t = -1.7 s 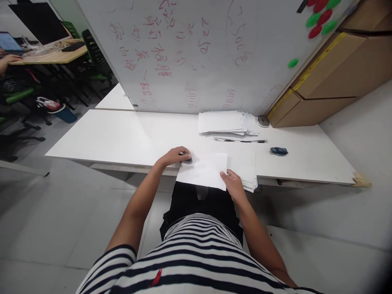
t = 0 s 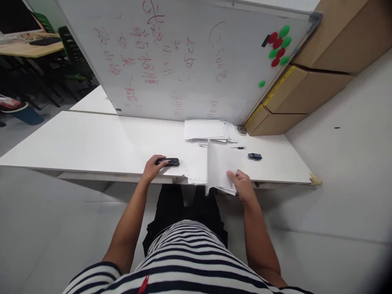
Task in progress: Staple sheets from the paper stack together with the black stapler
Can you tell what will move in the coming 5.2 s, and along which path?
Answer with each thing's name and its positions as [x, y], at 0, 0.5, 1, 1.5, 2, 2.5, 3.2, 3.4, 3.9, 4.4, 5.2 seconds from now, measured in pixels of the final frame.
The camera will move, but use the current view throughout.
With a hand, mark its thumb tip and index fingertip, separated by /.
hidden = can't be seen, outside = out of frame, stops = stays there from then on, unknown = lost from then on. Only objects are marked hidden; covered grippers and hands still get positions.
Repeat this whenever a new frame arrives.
blank white sheets: [222, 167] [215, 169] [213, 167] [209, 170] [209, 170] [209, 170] [209, 170] [209, 170] hidden hidden hidden
printed white sheets: hidden hidden hidden [203, 128] [203, 129] [203, 128] [204, 128] [216, 119] [240, 169] [215, 165] [210, 163]
left hand: [168, 161]/[167, 158] [167, 160]/[165, 158] [167, 159]/[165, 158] [168, 158]/[164, 154] [167, 158]/[164, 155] [167, 157]/[164, 154] [167, 157]/[163, 155] [166, 157]/[162, 154] [199, 175]/[209, 169] [194, 167]/[196, 169] [194, 161]/[193, 155]
right hand: [232, 171]/[229, 169] [232, 177]/[229, 175] [231, 175]/[228, 166] [200, 137]/[204, 130] [204, 134]/[206, 136] [194, 135]/[204, 135] [204, 133]/[204, 134] [213, 125]/[212, 128] [248, 186]/[240, 188] [235, 181]/[231, 178] [222, 174]/[224, 170]

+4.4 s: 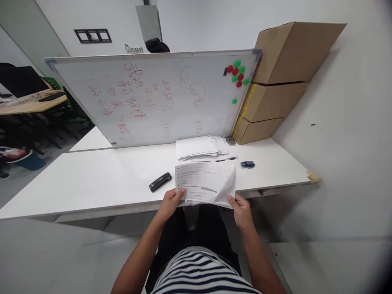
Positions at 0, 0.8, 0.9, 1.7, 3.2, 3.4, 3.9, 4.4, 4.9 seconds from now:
black stapler: [160, 182] [160, 182] [160, 182] [162, 180] [162, 190] [162, 190] [164, 191] stops
printed white sheets: [205, 183] [201, 181] [200, 185] [219, 181] [187, 202] [187, 203] [187, 203] [210, 194] [219, 187]
left hand: [185, 188]/[188, 189] [185, 182]/[184, 176] [185, 181]/[183, 176] [170, 181]/[166, 174] [165, 168]/[167, 169] [177, 173]/[172, 167] [160, 170]/[163, 170] [160, 175]/[162, 180] [159, 176]/[162, 182]
right hand: [227, 196]/[224, 193] [215, 191]/[216, 185] [216, 190]/[217, 186] [229, 194]/[229, 195] [200, 208]/[199, 204] [201, 208]/[199, 204] [201, 206]/[199, 201] [227, 202]/[225, 197] [234, 196]/[233, 193]

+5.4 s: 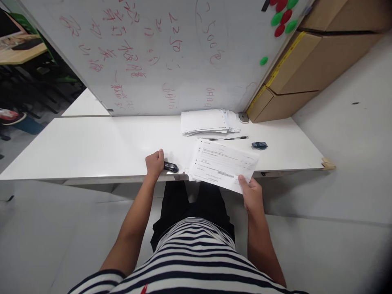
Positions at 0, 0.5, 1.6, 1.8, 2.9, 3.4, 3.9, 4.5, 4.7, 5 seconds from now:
black stapler: [169, 167] [169, 166] [163, 159] stops
printed white sheets: [223, 166] [221, 167] [208, 170] stops
right hand: [240, 176]/[238, 172] [237, 176]/[247, 169] [198, 131]/[200, 129] [198, 129]/[200, 129] [197, 130]/[197, 132] [197, 129]/[197, 131] [196, 130]/[197, 132] [203, 135]/[199, 135] stops

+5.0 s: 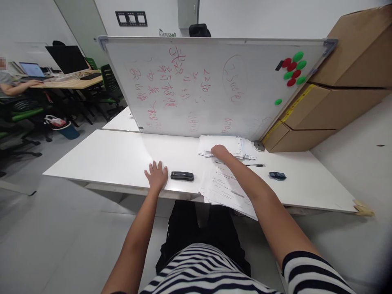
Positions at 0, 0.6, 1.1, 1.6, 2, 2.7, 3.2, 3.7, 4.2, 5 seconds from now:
black stapler: [182, 176] [182, 176] [182, 176] [182, 176] [182, 176] [182, 176] [182, 176] [182, 176] [182, 176] [198, 179]
blank white sheets: [218, 145] [218, 145] [232, 155] [234, 186] [231, 184] [225, 175] [231, 174] [228, 179] [227, 174] [235, 200]
right hand: [220, 156]/[217, 156] [218, 152]/[216, 152] [249, 167]/[244, 168] [254, 197]/[246, 193] [243, 193]/[242, 188] [237, 179]/[238, 170] [238, 181]/[244, 172] [232, 189]/[241, 180] [238, 200]/[233, 198] [253, 215]/[247, 211]

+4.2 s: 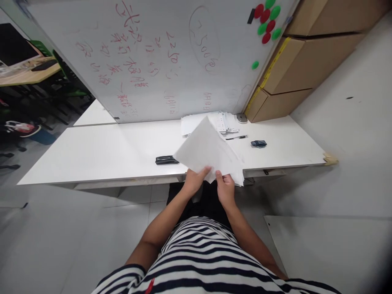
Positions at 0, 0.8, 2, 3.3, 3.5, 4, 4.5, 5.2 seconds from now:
black stapler: [167, 160] [181, 160] [174, 161] [166, 156] stops
blank white sheets: [206, 149] [217, 172] [199, 177] [220, 162] [216, 163] [214, 163] stops
left hand: [208, 166]/[204, 160] [185, 163]/[185, 158] [188, 151]/[188, 150] [209, 184]/[209, 168] [203, 162]/[198, 153] [192, 154]/[189, 152] [194, 176]/[190, 167] [168, 166]/[162, 155]
right hand: [218, 171]/[215, 171] [234, 183]/[230, 180] [212, 183]/[209, 178] [237, 165]/[249, 155] [236, 163]/[247, 154] [238, 164]/[241, 157] [239, 178]/[244, 171] [243, 168]/[241, 163]

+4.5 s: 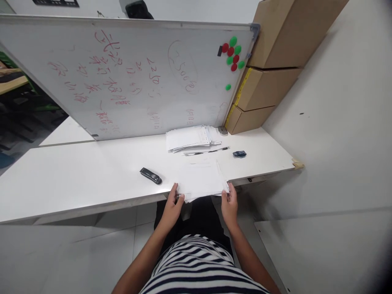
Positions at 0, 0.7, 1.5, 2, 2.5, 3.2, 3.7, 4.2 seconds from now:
left hand: [182, 194]/[177, 184] [153, 185]/[147, 174] [149, 172]/[143, 165] stops
right hand: [225, 191]/[230, 183] [228, 181]/[226, 175] [186, 148]/[185, 143] [187, 143]/[186, 143] [189, 148]/[186, 144] [189, 148]/[186, 143] [188, 141]/[188, 143] [189, 140]/[191, 145]

